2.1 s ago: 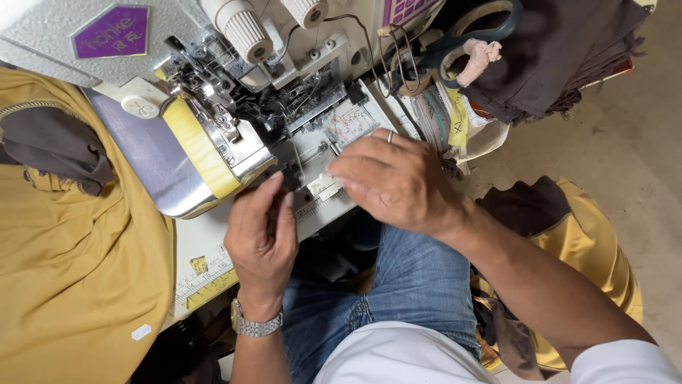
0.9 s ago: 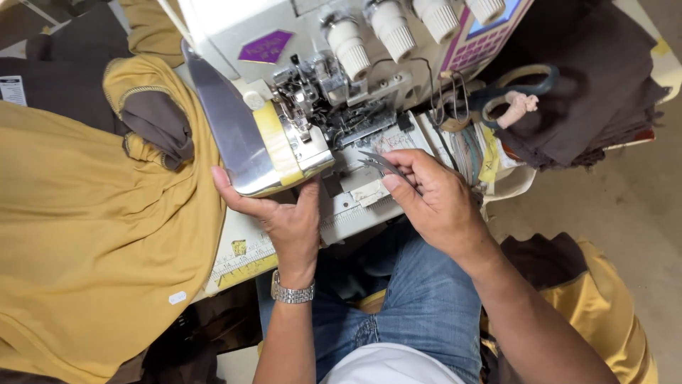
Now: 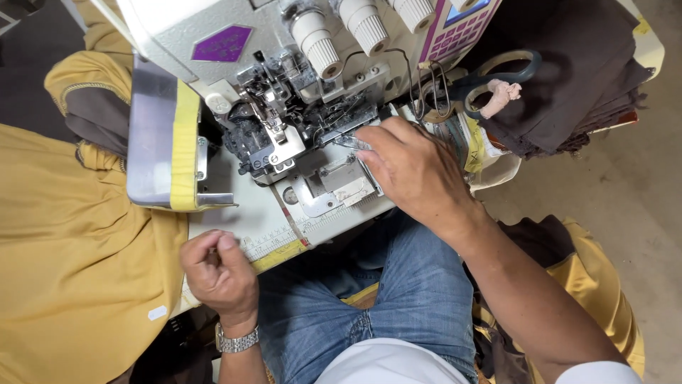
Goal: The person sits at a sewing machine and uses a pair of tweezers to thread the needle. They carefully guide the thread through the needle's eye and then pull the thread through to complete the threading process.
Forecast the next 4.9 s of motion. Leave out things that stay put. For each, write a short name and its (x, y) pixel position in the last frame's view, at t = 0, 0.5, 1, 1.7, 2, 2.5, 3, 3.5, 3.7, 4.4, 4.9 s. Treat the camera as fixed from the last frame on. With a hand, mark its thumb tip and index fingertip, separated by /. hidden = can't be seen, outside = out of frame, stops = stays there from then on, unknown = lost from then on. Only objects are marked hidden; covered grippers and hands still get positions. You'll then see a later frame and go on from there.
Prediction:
metal tweezers: (357, 144) (341, 137) (355, 186) (326, 128) (318, 150) (329, 114) (383, 159) (333, 206) (336, 203) (358, 199) (376, 188)
thin pale sewing thread: hidden hidden (330, 187) (318, 170) (315, 175) (316, 172) (315, 172) (318, 196) (318, 196) hidden hidden
left hand: (224, 237)/(220, 235) (240, 230)/(236, 224) (330, 204)/(310, 173) (311, 200)/(315, 197) (309, 201)/(314, 198) (310, 199)/(315, 196) (306, 197)/(313, 196) (323, 204)/(328, 201) (320, 204)/(324, 206) (335, 194)/(338, 214) (311, 209)/(302, 184)
right hand: (361, 156)/(359, 136) (350, 132)/(349, 134) (367, 189)/(358, 184) (332, 136)/(327, 127) (336, 153)/(323, 152) (335, 123)/(334, 109) (391, 166)/(385, 159) (342, 205)/(314, 182) (336, 202)/(340, 205) (344, 200)/(346, 206) (355, 192)/(355, 204)

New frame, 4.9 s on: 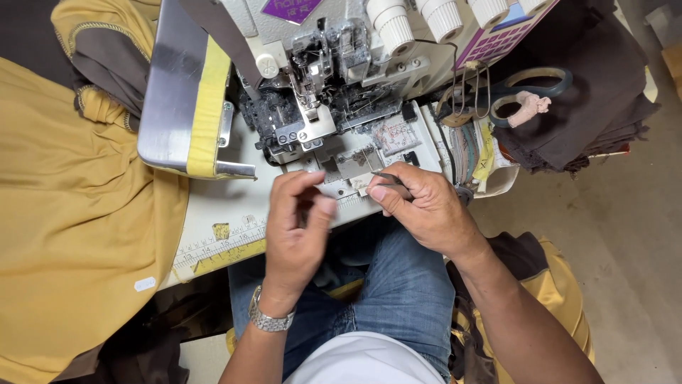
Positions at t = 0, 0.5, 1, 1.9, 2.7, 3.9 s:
metal tweezers: (394, 185) (375, 232) (426, 172) (345, 134) (343, 133) (348, 152)
thin pale sewing thread: hidden (351, 223) (302, 173) (288, 171) hidden hidden
left hand: (328, 197)/(322, 171) (337, 209)/(351, 203) (282, 193)/(286, 181) (269, 193)/(277, 185) stops
right hand: (373, 186)/(371, 199) (353, 235)/(356, 239) (427, 186)/(426, 150) (354, 139)/(357, 138) (354, 129)/(359, 134) (355, 163)/(359, 170)

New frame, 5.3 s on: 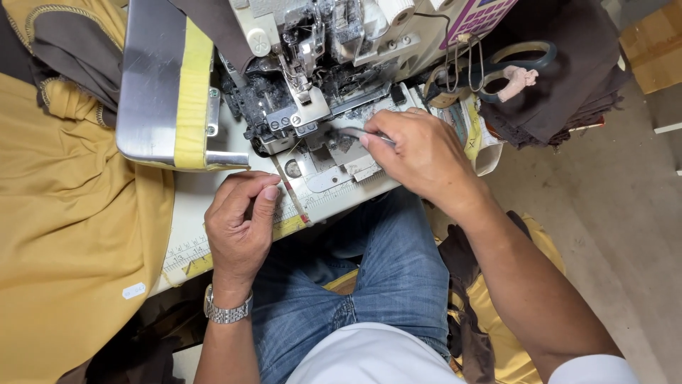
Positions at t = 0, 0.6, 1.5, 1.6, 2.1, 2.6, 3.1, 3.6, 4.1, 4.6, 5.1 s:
metal tweezers: (364, 134) (382, 133) (373, 120) (369, 116) (386, 115) stops
thin pale sewing thread: hidden hidden hidden hidden (389, 239) (367, 218) (339, 153) (342, 153) (359, 171) (386, 171) (401, 153)
left hand: (271, 182)/(275, 174) (272, 183)/(279, 175) (272, 187)/(281, 179) (277, 197)/(287, 187) (384, 280)/(389, 265) (351, 188)/(357, 185) (331, 180)/(334, 172) (330, 178)/(334, 171) (360, 189)/(365, 180) (361, 179)/(365, 163) (345, 162)/(349, 155)
right hand: (371, 144)/(370, 142) (378, 135)/(374, 141) (388, 118)/(388, 113) (380, 118)/(385, 110) (375, 199)/(363, 198) (395, 244)/(383, 249) (347, 119)/(344, 98) (363, 124)/(357, 127) (355, 155)/(341, 155) (410, 176)/(408, 190) (465, 131)/(458, 125)

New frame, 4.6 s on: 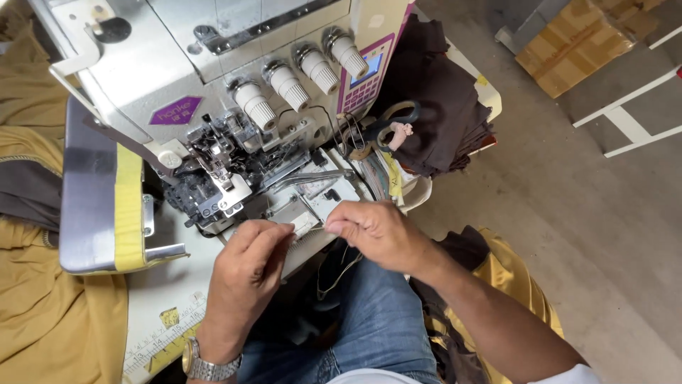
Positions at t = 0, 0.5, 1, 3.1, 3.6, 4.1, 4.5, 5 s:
blue-handled thread snips: hidden hidden hidden hidden (338, 248) (369, 232) (404, 251) hidden
thin pale sewing thread: (310, 228) (324, 208) (293, 223) (304, 246) (291, 236) (289, 238) (286, 237) (277, 222)
left hand: (290, 240)/(289, 226) (276, 228)/(278, 221) (287, 225)/(287, 220) (274, 228)/(274, 222) (275, 232)/(273, 224) (273, 230)/(273, 225) (275, 233)/(274, 228) (279, 235)/(277, 230)
right hand: (331, 228)/(334, 239) (374, 179)/(369, 174) (296, 216)/(292, 218) unknown

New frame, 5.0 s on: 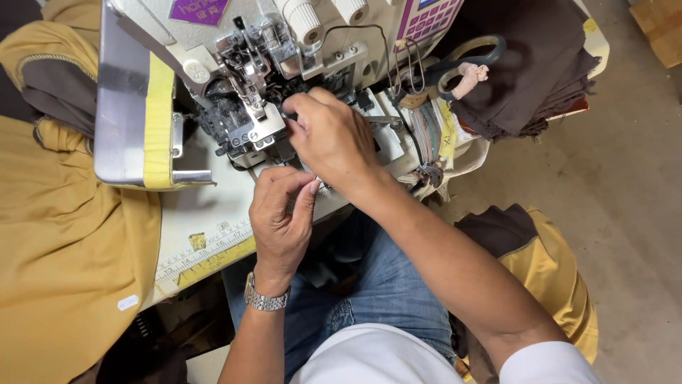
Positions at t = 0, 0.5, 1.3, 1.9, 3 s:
thin pale sewing thread: (312, 165) (303, 123) (298, 106) (314, 147) (246, 138)
left hand: (313, 179)/(311, 173) (292, 138)/(301, 132) (297, 112)/(297, 111) (296, 163)/(298, 151) (183, 155)/(191, 142)
right hand: (290, 125)/(286, 114) (299, 109)/(296, 109) (299, 125)/(293, 96) (326, 127)/(321, 136) (309, 138)/(306, 134)

